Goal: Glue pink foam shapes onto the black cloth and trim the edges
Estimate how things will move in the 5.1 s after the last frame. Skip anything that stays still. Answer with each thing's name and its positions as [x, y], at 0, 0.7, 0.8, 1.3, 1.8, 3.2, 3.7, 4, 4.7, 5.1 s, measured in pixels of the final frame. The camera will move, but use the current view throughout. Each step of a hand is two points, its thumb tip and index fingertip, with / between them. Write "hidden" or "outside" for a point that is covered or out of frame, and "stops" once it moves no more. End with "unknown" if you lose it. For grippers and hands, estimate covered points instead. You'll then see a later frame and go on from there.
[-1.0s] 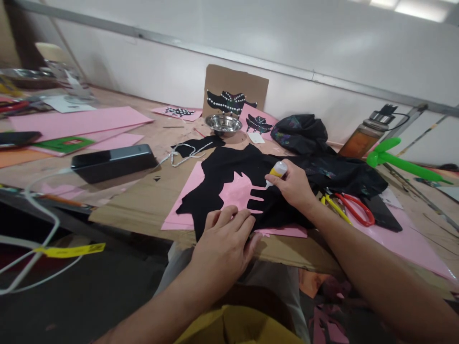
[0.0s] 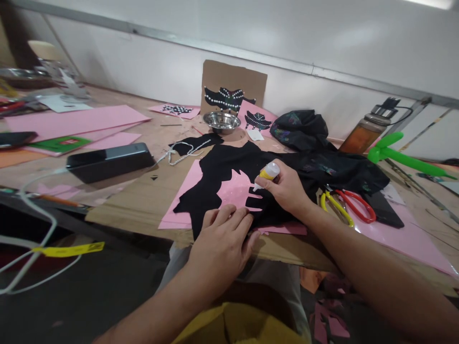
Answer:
small white glue bottle with yellow label: [268, 173] [262, 177] [259, 176] [267, 179] [275, 177] [290, 165] [289, 163] [261, 183] [255, 189] [252, 190]
left hand: [256, 229]/[254, 222] [256, 228]/[254, 221] [256, 229]/[255, 221] [255, 228]/[255, 222] [253, 228]/[256, 220] [247, 233]/[250, 221] [243, 232]/[247, 220] stops
right hand: [254, 180]/[268, 179] [248, 183]/[262, 183] [246, 183]/[262, 183] [255, 186]/[269, 185] [260, 183]/[274, 183] [274, 166]/[284, 164] [275, 164]/[283, 161] [243, 193]/[256, 190] [239, 199]/[255, 197] [236, 201]/[252, 198]

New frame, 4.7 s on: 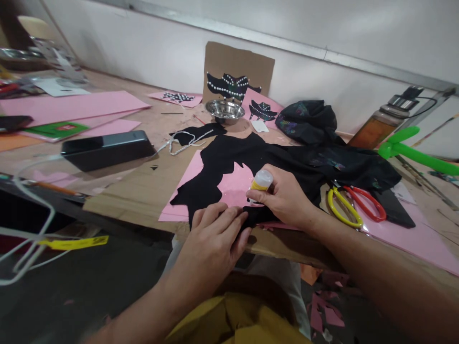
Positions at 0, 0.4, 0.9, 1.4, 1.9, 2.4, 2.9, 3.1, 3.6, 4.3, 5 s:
small white glue bottle with yellow label: [260, 183] [258, 183] [265, 183] [268, 184] [275, 177] [257, 181] [269, 184] [271, 184] [277, 177] [258, 180] [255, 183]
right hand: [244, 193]/[261, 191] [240, 195]/[258, 192] [248, 192]/[264, 192] [251, 193]/[267, 193] [257, 186]/[273, 185] [240, 191]/[257, 189] [253, 193]/[268, 192] [253, 195]/[270, 193] [257, 189]/[274, 186] [241, 193]/[257, 189] [236, 193]/[256, 191]

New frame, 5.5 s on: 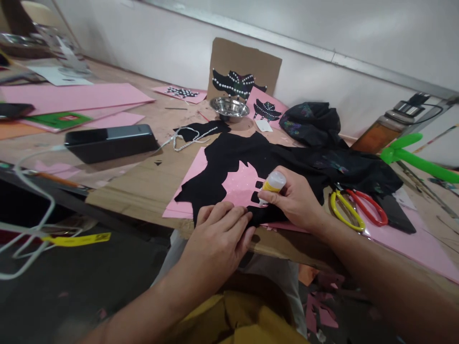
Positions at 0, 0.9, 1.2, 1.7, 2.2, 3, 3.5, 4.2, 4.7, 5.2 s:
small white glue bottle with yellow label: [273, 184] [280, 184] [279, 185] [268, 183] [256, 179] [268, 171] [277, 173] [267, 168] [258, 177] [279, 164]
right hand: [256, 192]/[271, 194] [262, 194]/[276, 193] [261, 194]/[276, 193] [250, 192]/[267, 192] [239, 187]/[259, 187] [254, 176]/[269, 178] [263, 178]/[277, 180] [252, 173]/[269, 176] [241, 184]/[261, 184] [283, 151]/[287, 160]

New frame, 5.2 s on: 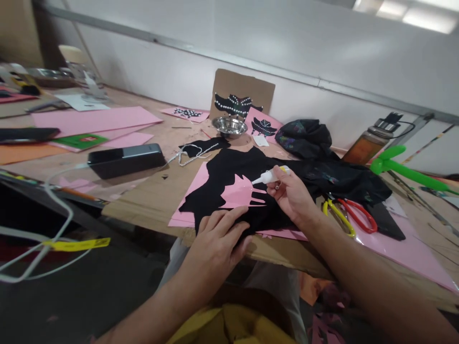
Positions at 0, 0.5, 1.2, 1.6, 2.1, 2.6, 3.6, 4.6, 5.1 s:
small white glue bottle with yellow label: [271, 176] [271, 176] [267, 179] [267, 179] [266, 180] [265, 182] [257, 180] [250, 166] [246, 179]
left hand: [247, 234]/[250, 229] [249, 237]/[256, 220] [242, 219]/[248, 219] [239, 215]/[247, 219] [242, 217]/[246, 214] [229, 216]/[244, 219] [263, 189]/[260, 173] [250, 162]/[248, 159] [253, 172]/[256, 165]
right hand: [274, 165]/[279, 172] [274, 166]/[277, 173] [272, 168]/[274, 174] [269, 170]/[272, 176] [269, 171]/[271, 175] [268, 172]/[272, 176] [270, 168]/[260, 180] [252, 188]/[257, 179] [281, 161]/[284, 162]

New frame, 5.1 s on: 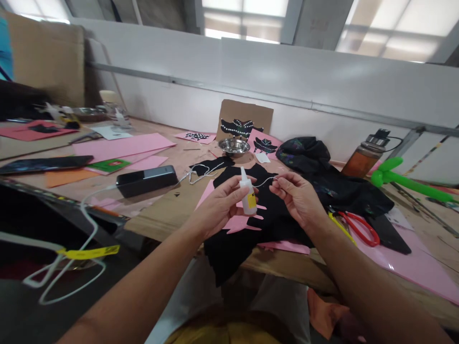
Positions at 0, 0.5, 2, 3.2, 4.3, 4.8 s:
small white glue bottle with yellow label: [247, 194] [263, 195] [245, 176] [243, 154] [239, 155] [239, 155]
pink foam hat-shaped cutout: [240, 219] [240, 219] [240, 219] [240, 219] [236, 212] [235, 191]
left hand: [252, 188]/[256, 182] [266, 205]/[267, 198] [252, 182]/[250, 178] [243, 156]/[240, 152] [231, 185]/[232, 187] [232, 183]/[229, 191]
right hand: [277, 178]/[280, 178] [277, 183]/[279, 180] [284, 177]/[286, 163] [260, 203]/[257, 200] [248, 194]/[247, 196] [250, 174]/[252, 175]

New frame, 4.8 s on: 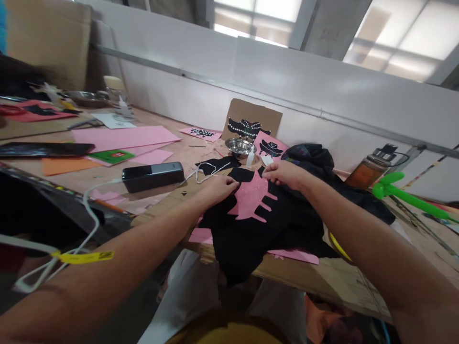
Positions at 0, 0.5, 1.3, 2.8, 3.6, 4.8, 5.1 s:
pink foam hat-shaped cutout: [251, 196] [256, 154] [255, 158] [254, 158] [248, 164] [249, 164] [245, 181]
left hand: [240, 185]/[237, 193] [233, 167]/[234, 171] [221, 175]/[221, 177] [230, 169]/[230, 170] [234, 165]/[236, 164] [234, 160]/[239, 161] [229, 174]/[234, 176]
right hand: [261, 178]/[263, 179] [268, 145]/[270, 145] [267, 148]/[271, 148] [263, 149]/[266, 149] [259, 153]/[261, 153] [257, 156]/[259, 157] [251, 178]/[251, 183]

